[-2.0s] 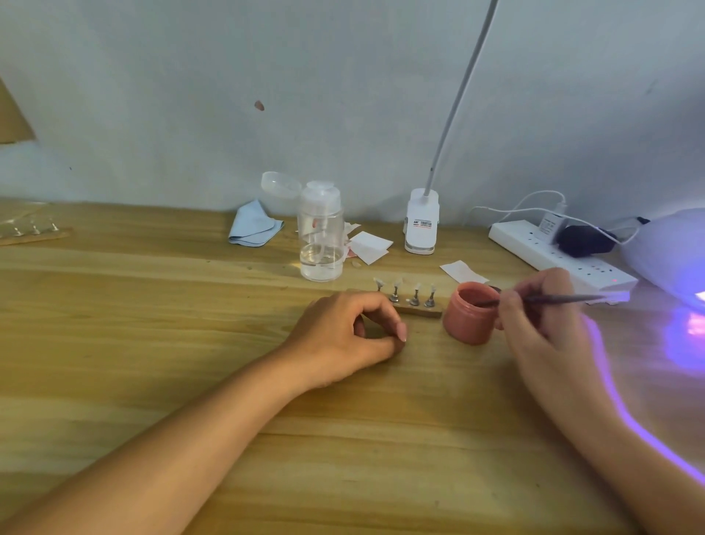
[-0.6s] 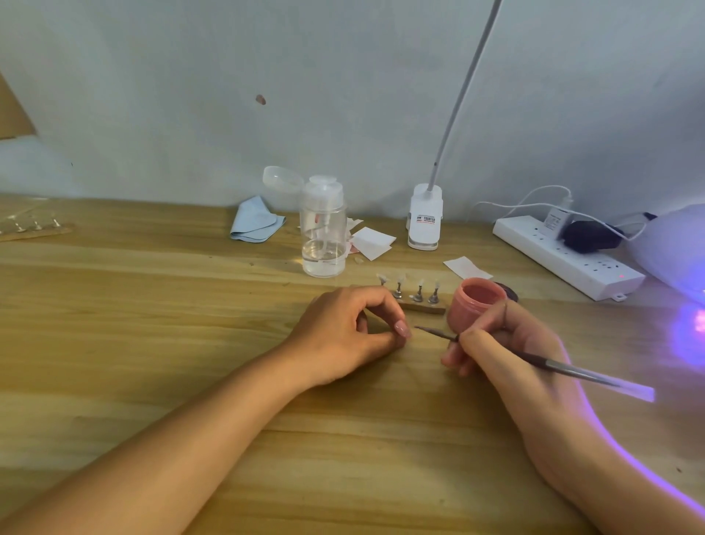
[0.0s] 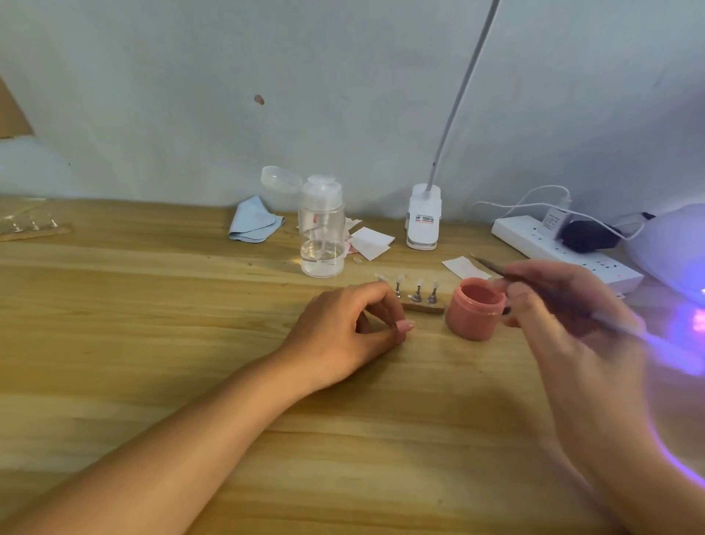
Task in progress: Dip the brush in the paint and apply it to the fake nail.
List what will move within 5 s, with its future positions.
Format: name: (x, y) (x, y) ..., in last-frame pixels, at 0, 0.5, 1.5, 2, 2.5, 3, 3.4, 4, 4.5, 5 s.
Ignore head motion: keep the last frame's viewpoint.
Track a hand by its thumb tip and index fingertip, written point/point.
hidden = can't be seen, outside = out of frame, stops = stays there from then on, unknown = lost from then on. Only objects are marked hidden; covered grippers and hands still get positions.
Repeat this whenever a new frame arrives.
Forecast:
thin nail art brush: (589, 312) (579, 289) (526, 321) (532, 320) (531, 320) (535, 319) (529, 319) (533, 318) (532, 319) (561, 318)
left hand: (412, 328)/(399, 325) (417, 340)/(406, 335) (415, 341)/(407, 336) stops
right hand: (504, 285)/(510, 271) (521, 281)/(512, 287) (463, 319)/(468, 324) (469, 316)/(472, 323) (471, 319)/(471, 325) (474, 317)/(473, 322) (468, 317)/(470, 324) (471, 312)/(474, 322) (470, 319)/(471, 325) (487, 309)/(494, 314)

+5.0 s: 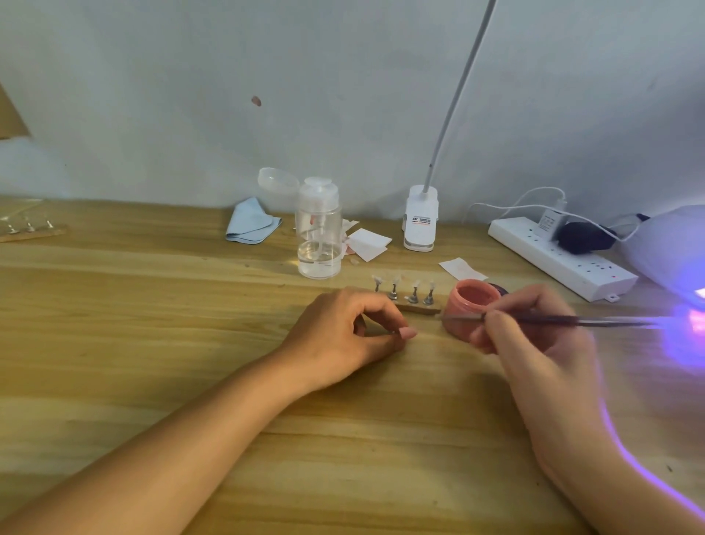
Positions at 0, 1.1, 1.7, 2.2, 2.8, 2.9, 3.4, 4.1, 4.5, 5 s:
thin nail art brush: (556, 320) (585, 303) (558, 320) (525, 323) (524, 323) (517, 324) (533, 321) (536, 323) (510, 353) (514, 350)
pink fake nail on metal peg: (407, 333) (407, 321) (404, 328) (408, 334) (410, 336) (411, 338) (405, 330) (406, 332) (412, 320) (445, 316)
left hand: (411, 339)/(409, 336) (405, 330)/(412, 329) (409, 335)/(408, 336) (408, 341)/(412, 341) (411, 339)/(412, 337) (408, 340)/(411, 337) (414, 332)/(409, 334) (414, 333)/(411, 336) (419, 327)/(420, 326) (440, 329)/(460, 319)
right hand: (484, 311)/(490, 316) (522, 292)/(523, 296) (482, 305)/(481, 310) (454, 314)/(459, 329) (454, 314)/(462, 330) (447, 317)/(456, 332) (464, 308)/(468, 323) (465, 309)/(470, 323) (452, 335)/(457, 308) (437, 345)/(468, 313)

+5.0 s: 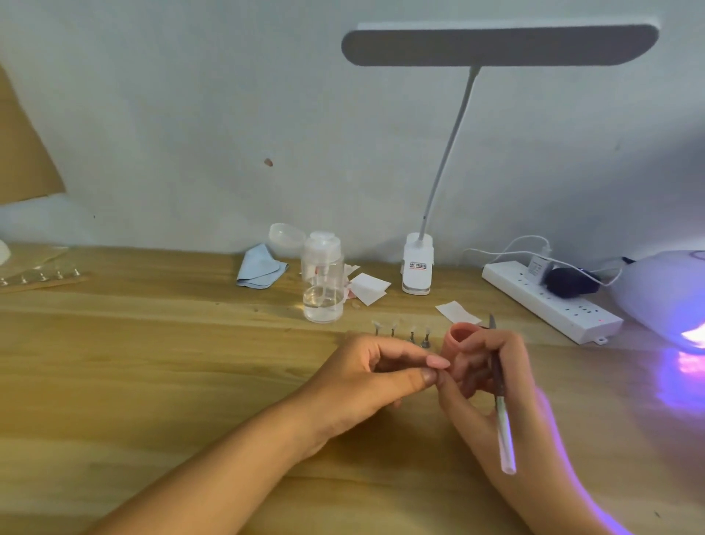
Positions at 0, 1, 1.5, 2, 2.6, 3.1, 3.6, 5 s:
thin nail art brush: (500, 395) (524, 367) (527, 376) (528, 390) (463, 384) (448, 391) (441, 394) (442, 394)
pink fake nail on metal peg: (436, 362) (361, 329) (359, 344) stops
wooden nail holder strip with pegs: (398, 353) (398, 353) (388, 347) (389, 352) stops
left hand: (432, 374)/(449, 365) (366, 334)/(368, 334) (359, 348)/(363, 338) (373, 350)/(365, 342) (362, 360)/(365, 344) (358, 359)/(368, 340) (359, 360)/(368, 341) (360, 360)/(368, 347)
right hand: (430, 389)/(457, 360) (472, 368)/(498, 337) (489, 341)/(483, 335) (515, 287)/(527, 261) (414, 349)/(412, 346) (396, 372)/(403, 367) (387, 373)/(398, 368) (392, 371)/(393, 366)

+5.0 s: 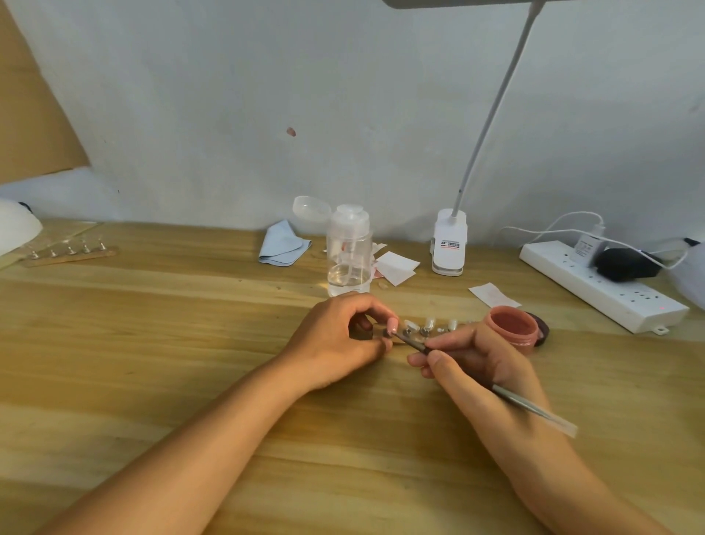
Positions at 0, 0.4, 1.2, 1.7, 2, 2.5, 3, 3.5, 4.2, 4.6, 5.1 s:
thin nail art brush: (485, 384) (486, 384) (519, 380) (437, 344) (432, 347) (438, 382) (432, 383) (651, 321) (512, 358) stops
pink fake nail on metal peg: (391, 327) (392, 327) (394, 331) (397, 332) (381, 317) (380, 319) (382, 317) (382, 320) (393, 313) stops
clear fake nail on metal peg: (410, 328) (410, 328) (410, 328) (412, 333) (405, 340) (414, 375) (406, 359) stops
wooden nail holder strip with pegs: (419, 335) (418, 335) (419, 335) (409, 339) (397, 337) (405, 338) (399, 338) (420, 338) stops
left hand: (389, 343)/(399, 330) (389, 343)/(396, 332) (392, 339)/(400, 326) (398, 344)/(404, 313) (383, 331)/(386, 306) (390, 340)/(386, 319) (389, 329)/(387, 325) (380, 325)/(387, 326) (400, 327)/(397, 319) stops
right hand: (427, 356)/(429, 351) (430, 356)/(430, 351) (469, 324)/(463, 308) (421, 336)/(417, 314) (415, 347)/(408, 315) (435, 373)/(414, 352) (424, 383)/(401, 346) (587, 294)/(583, 285) (463, 339)/(464, 346) (466, 335)/(465, 346) (472, 334)/(472, 349)

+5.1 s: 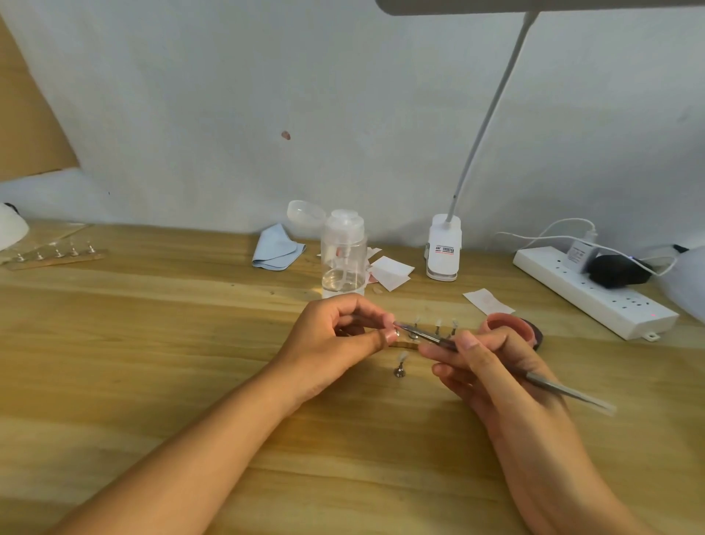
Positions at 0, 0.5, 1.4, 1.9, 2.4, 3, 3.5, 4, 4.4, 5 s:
thin nail art brush: (504, 367) (502, 368) (506, 373) (544, 376) (578, 360) (589, 335) (630, 328) (555, 378) (561, 379) (560, 383)
clear fake nail on metal peg: (400, 366) (400, 366) (400, 366) (400, 366) (400, 366) (413, 364) (426, 364) stops
left hand: (398, 336)/(395, 328) (397, 337)/(395, 329) (400, 336)/(398, 328) (380, 326)/(384, 323) (381, 330)/(371, 315) (413, 376)/(413, 366) (427, 378)/(429, 371) (428, 380)/(429, 380) (430, 378)/(429, 378) (427, 376)/(428, 373)
right hand: (467, 343)/(467, 357) (466, 339)/(463, 356) (468, 345)/(466, 361) (489, 336)/(481, 363) (525, 321)/(517, 318) (538, 327)/(553, 333) (555, 315)/(549, 305) (468, 370)/(480, 377) stops

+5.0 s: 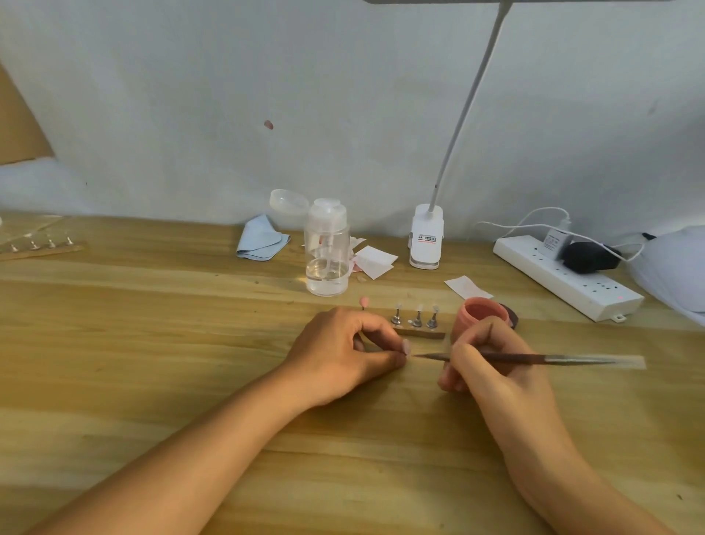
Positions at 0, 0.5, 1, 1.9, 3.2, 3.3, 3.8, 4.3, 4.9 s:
thin nail art brush: (529, 359) (575, 318) (552, 345) (531, 354) (526, 354) (520, 354) (516, 356) (585, 323) (568, 340)
right hand: (448, 351)/(456, 355) (515, 306)/(520, 313) (482, 322)/(478, 325) (460, 346)/(467, 359) (454, 345)/(462, 356) (452, 340)/(459, 350) (446, 349)/(457, 360) (520, 309)/(516, 314) (491, 327)/(496, 328)

